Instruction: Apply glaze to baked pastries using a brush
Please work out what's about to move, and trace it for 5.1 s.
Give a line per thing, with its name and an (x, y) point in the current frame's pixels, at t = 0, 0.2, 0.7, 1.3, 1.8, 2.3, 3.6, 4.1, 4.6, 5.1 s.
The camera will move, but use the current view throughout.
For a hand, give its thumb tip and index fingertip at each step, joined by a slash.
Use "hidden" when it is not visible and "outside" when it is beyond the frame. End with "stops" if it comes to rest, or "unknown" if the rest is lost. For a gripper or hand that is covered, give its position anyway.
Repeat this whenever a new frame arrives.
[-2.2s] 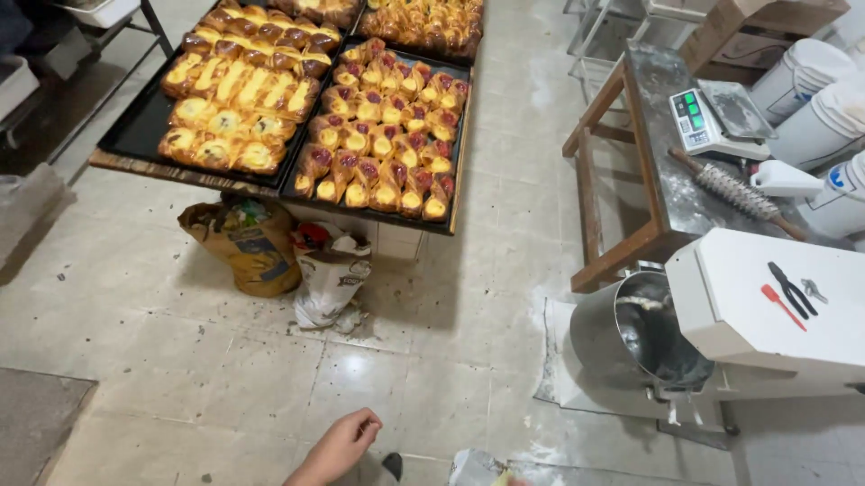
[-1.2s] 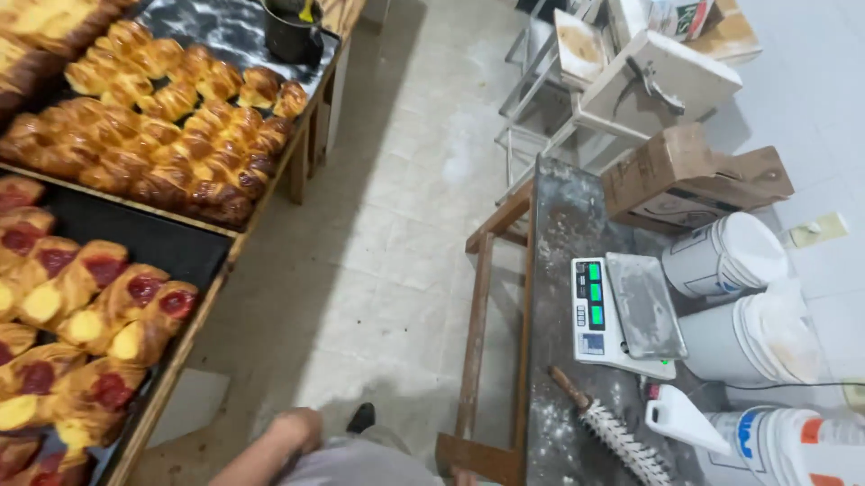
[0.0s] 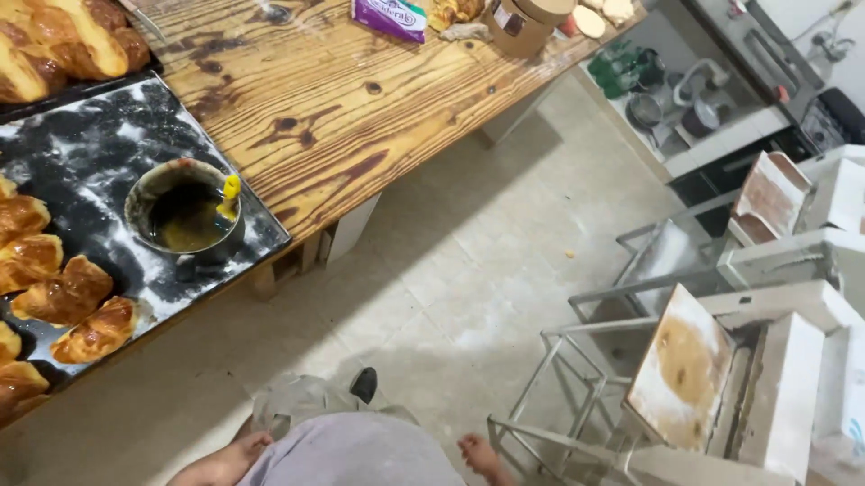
metal glaze pot with black handle: (186, 212) (186, 212) (186, 212) (186, 212) (203, 215) (235, 180) (299, 213) (231, 347) (138, 448) outside
yellow-handled pastry brush: (230, 200) (230, 200) (230, 200) (230, 200) (230, 200) (230, 200) (298, 193) (215, 324) (147, 410) outside
left hand: (263, 445)/(274, 453) (303, 439)/(309, 425) (250, 295)/(232, 296) (180, 291)/(203, 280) (184, 285)/(201, 279) (219, 247)/(233, 246) (281, 278)/(301, 272) (212, 426)/(241, 420) outside outside
right hand: (457, 439)/(458, 441) (500, 337)/(501, 343) (435, 270)/(432, 275) (394, 184)/(390, 187) (368, 179)/(359, 179) (345, 150)/(320, 114) (293, 174)/(281, 173) (189, 351)/(173, 352) outside/(67, 485) outside

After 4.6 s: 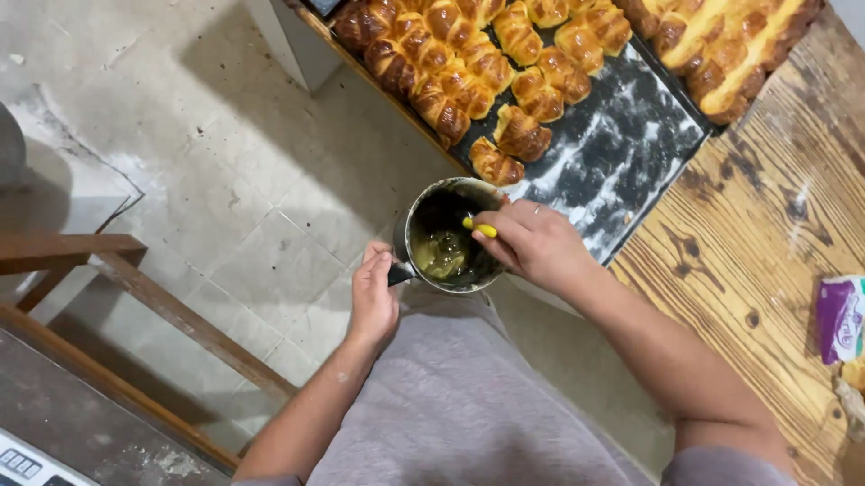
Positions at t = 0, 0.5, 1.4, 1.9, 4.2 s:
metal glaze pot with black handle: (457, 235) (396, 118) outside outside (437, 235)
yellow-handled pastry brush: (476, 227) (420, 150) (364, 23) (311, 34) (438, 233)
left hand: (386, 254)/(398, 273) (330, 154)/(347, 176) outside/(183, 1) outside (397, 185)/(397, 198)
right hand: (475, 230)/(473, 223) (416, 93)/(412, 85) outside outside (352, 431)/(345, 429)

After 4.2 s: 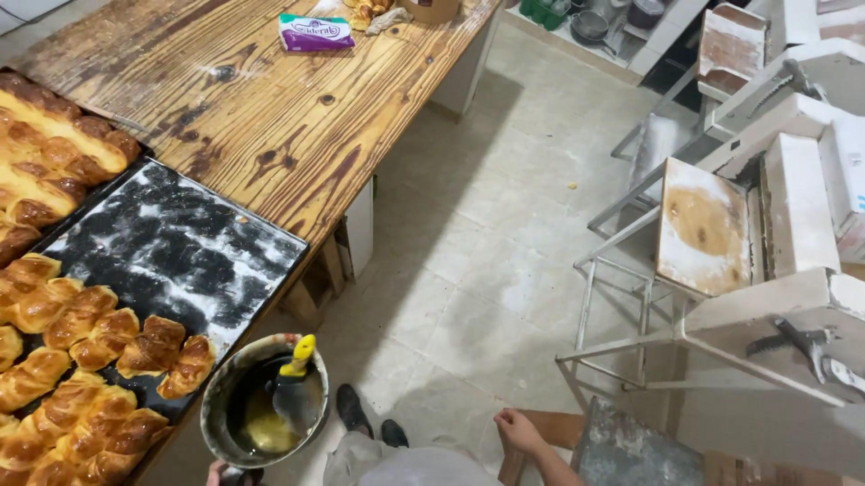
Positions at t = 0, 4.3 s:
right hand: (494, 417)/(495, 423) (438, 253)/(430, 257)

